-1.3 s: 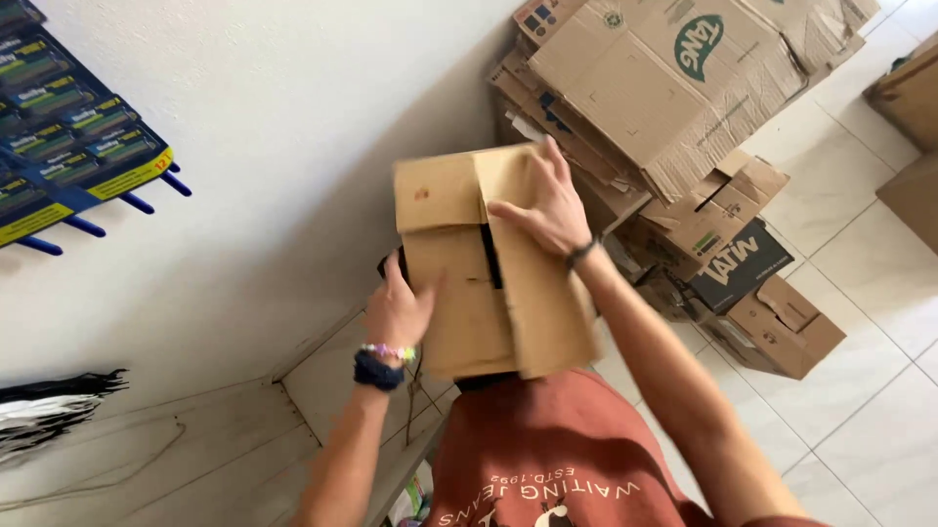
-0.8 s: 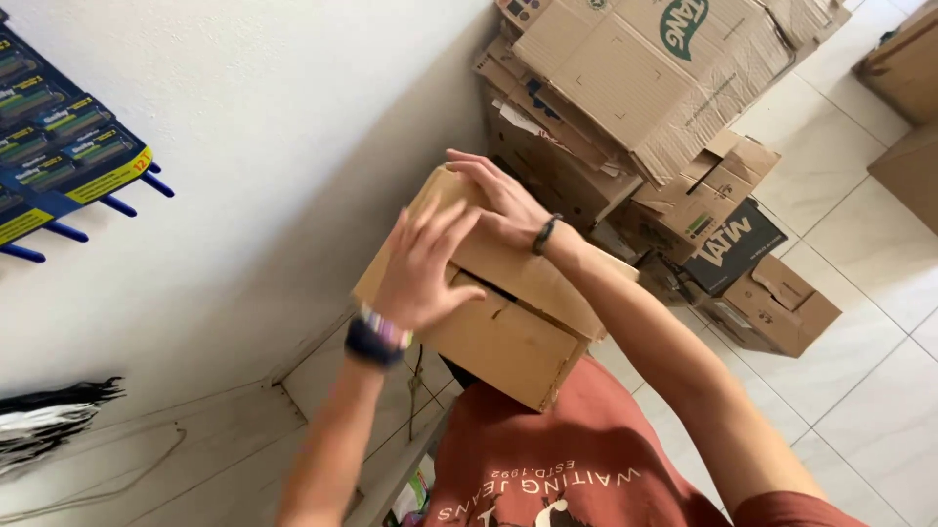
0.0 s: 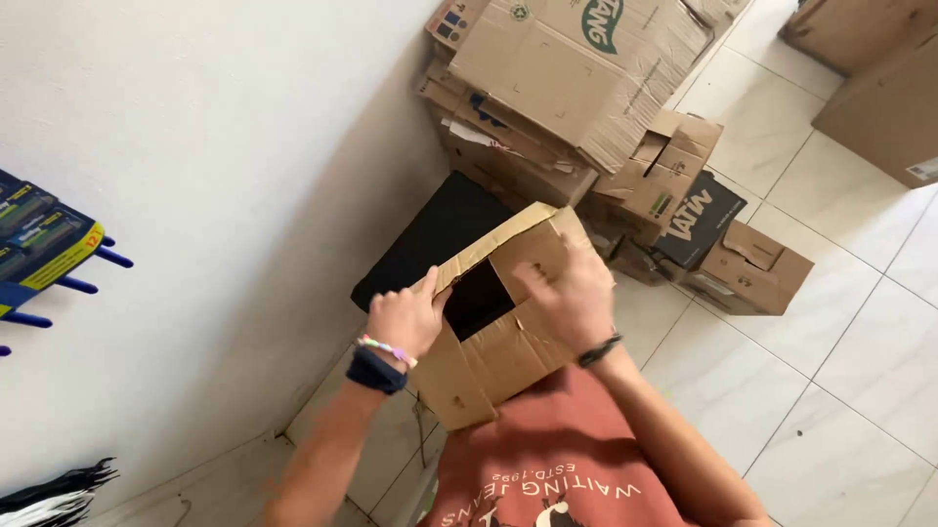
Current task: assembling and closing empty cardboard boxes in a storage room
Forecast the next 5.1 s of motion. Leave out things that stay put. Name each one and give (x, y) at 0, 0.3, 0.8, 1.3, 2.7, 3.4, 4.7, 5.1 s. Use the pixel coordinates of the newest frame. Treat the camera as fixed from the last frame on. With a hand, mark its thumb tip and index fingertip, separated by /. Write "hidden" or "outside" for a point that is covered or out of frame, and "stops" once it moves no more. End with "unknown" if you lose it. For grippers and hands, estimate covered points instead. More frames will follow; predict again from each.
Pepas cardboard box: (491, 312) (491, 313) (471, 310) (462, 312) (473, 324) (444, 286) (465, 314) (474, 322)
left hand: (450, 293)/(433, 267) (447, 300)/(443, 267) (447, 267)/(474, 256) (437, 294)/(455, 281) (413, 325)/(354, 322) (312, 347)/(314, 322) (437, 324)/(388, 286) (426, 341)/(394, 294)
right hand: (518, 272)/(560, 232) (484, 287)/(526, 233) (513, 278)/(511, 242) (531, 270)/(515, 245) (530, 273)/(548, 251) (581, 250)/(562, 228) (497, 321)/(497, 260) (446, 314)/(407, 287)

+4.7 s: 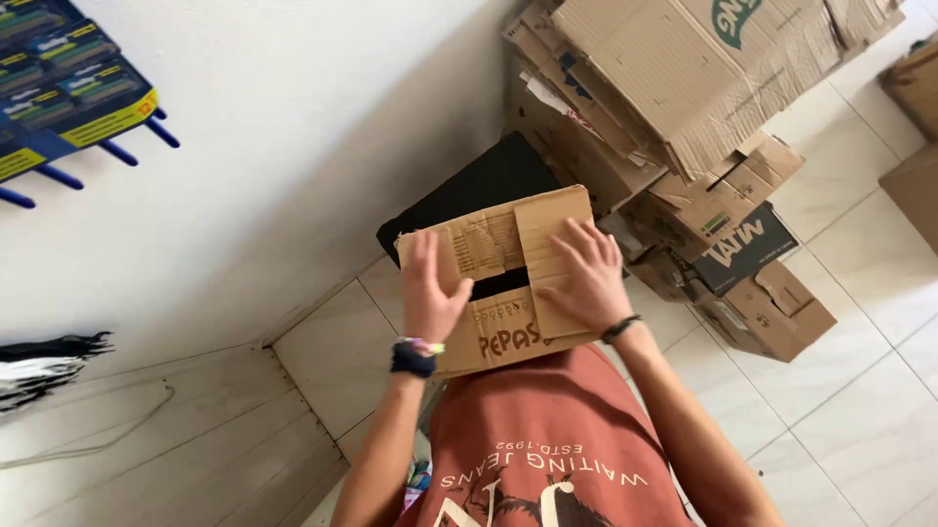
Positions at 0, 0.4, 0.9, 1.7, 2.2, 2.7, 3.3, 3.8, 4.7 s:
Pepas cardboard box: (501, 278) (506, 288) (497, 286) (491, 276) (489, 275) (487, 281) (495, 251) (512, 269) (515, 266)
left hand: (468, 280)/(431, 229) (453, 294)/(436, 238) (422, 300)/(395, 236) (416, 287)/(425, 254) (468, 294)/(449, 273) (421, 301)/(380, 278) (445, 273)/(395, 244) (485, 300)/(443, 292) (505, 207)/(534, 193)
right hand: (532, 293)/(550, 232) (477, 272)/(447, 235) (475, 270)/(428, 241) (449, 209)/(455, 203) (449, 212)/(453, 205) (503, 274)/(546, 219) (563, 257)/(562, 189) (552, 240)/(606, 181) (527, 257)/(560, 183)

